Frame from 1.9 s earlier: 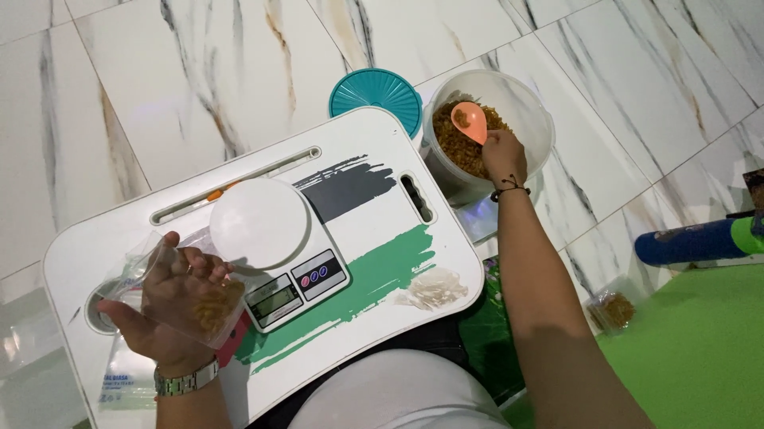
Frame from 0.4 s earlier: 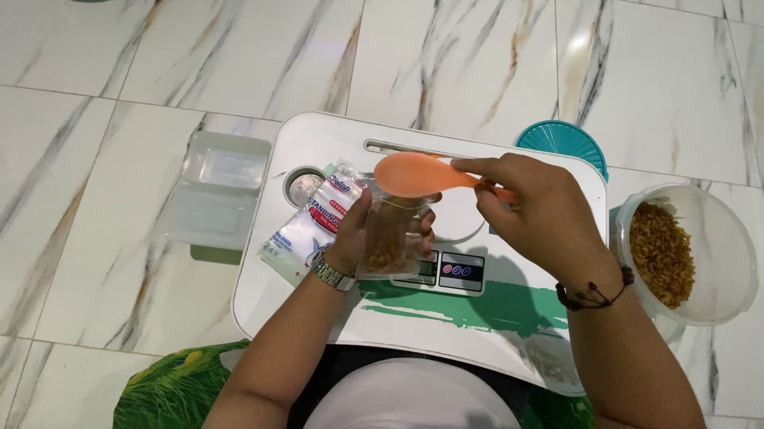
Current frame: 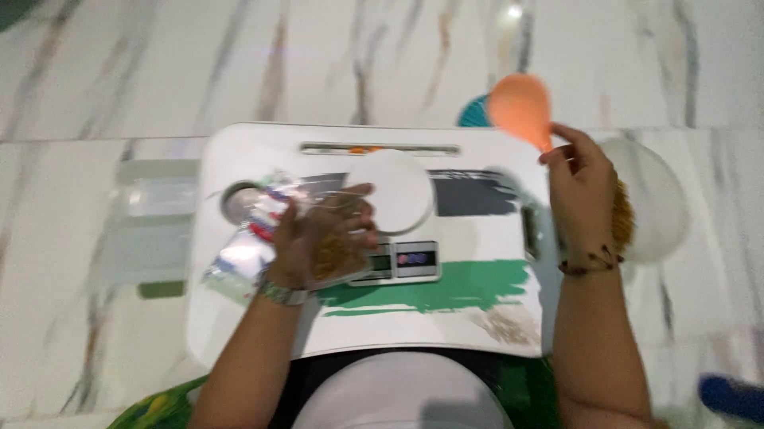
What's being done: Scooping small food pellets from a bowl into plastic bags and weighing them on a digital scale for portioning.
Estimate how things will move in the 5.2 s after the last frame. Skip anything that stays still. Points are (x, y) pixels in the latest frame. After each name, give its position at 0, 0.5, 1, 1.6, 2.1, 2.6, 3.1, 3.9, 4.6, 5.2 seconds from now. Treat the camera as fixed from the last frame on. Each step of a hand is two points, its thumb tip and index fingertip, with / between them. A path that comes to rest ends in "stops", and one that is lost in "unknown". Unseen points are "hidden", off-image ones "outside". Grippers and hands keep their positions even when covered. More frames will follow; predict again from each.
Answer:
orange plastic spoon: (530, 122) (595, 217) (602, 238) stops
small clear plastic bag of food pellets: (334, 241) (343, 236) (348, 219) (381, 184) (391, 193) (407, 207) (383, 205) (393, 199) stops
left hand: (292, 195)/(369, 185) (299, 189)/(375, 174) (273, 189)/(352, 160) (376, 206)/(375, 203) (383, 222)/(378, 224) (383, 232)/(382, 220) (371, 208)/(364, 184) (374, 208)/(371, 209) (376, 212)/(370, 215) (383, 216)/(372, 216)
right hand: (557, 157)/(550, 128) (595, 229)/(598, 229) (438, 210)/(425, 195) (383, 217)/(384, 198) (388, 219)/(392, 209) (437, 187)/(442, 178) (400, 216)/(405, 205) (403, 219)/(408, 203) (402, 221)/(407, 203) (407, 213)/(413, 200)

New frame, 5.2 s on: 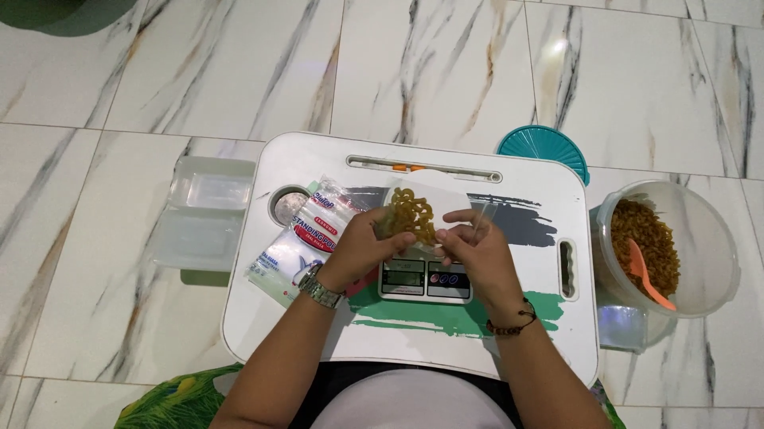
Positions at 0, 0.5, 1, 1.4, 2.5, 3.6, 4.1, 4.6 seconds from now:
left hand: (418, 235)/(406, 233) (392, 208)/(395, 238) (395, 213)/(394, 237) (395, 210)/(383, 244) (385, 212)/(383, 232) (346, 191)/(362, 203) (341, 185)/(361, 200) (366, 190)/(372, 203)
right hand: (440, 233)/(446, 222) (434, 240)/(442, 221) (440, 234)/(441, 220) (443, 235)/(443, 219) (446, 236)/(443, 226) (513, 195)/(503, 195) (512, 188)/(500, 191) (457, 214)/(473, 210)

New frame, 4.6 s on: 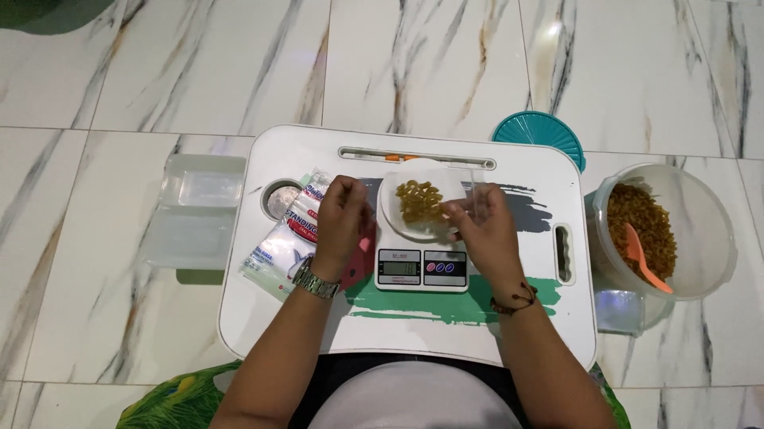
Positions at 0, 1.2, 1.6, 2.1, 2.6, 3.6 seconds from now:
small clear plastic bag of food pellets: (432, 203) (412, 213) (409, 214) (409, 211) (408, 211) (424, 214)
left hand: (358, 183)/(365, 196) (405, 206)/(401, 196) (411, 223)/(397, 208) (409, 213)/(402, 198) (406, 214)/(399, 195) (392, 210)/(390, 230)
right hand: (450, 204)/(467, 200) (423, 230)/(421, 208) (413, 238)/(416, 214) (420, 228)/(418, 210) (418, 231)/(419, 207) (448, 224)/(440, 202)

